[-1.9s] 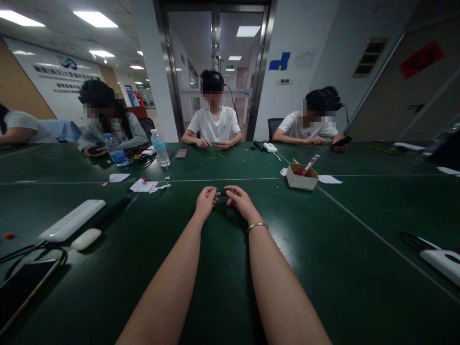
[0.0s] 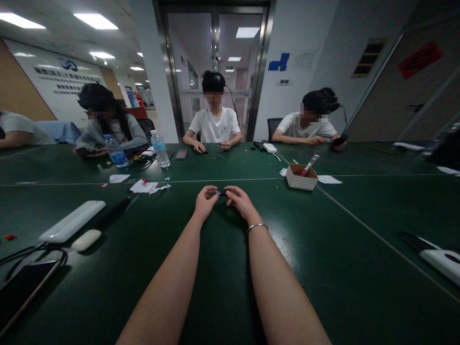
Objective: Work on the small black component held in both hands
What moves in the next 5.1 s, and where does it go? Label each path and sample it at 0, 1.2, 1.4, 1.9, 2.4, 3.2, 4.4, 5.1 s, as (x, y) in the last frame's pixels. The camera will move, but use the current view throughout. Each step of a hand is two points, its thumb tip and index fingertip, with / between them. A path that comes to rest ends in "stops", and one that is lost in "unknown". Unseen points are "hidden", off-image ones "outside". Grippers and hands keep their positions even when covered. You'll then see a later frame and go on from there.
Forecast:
left hand: (218, 195)/(217, 189) (217, 192)/(218, 190) (216, 192)/(218, 190) (217, 192)/(219, 190) (219, 193)/(218, 194) (219, 193)/(218, 191) (214, 189)/(216, 202) (216, 187)/(216, 202)

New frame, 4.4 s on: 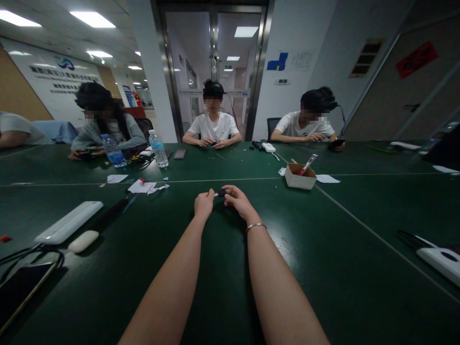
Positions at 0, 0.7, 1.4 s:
left hand: (212, 189)/(214, 202) (214, 187)/(215, 202) (217, 191)/(216, 191)

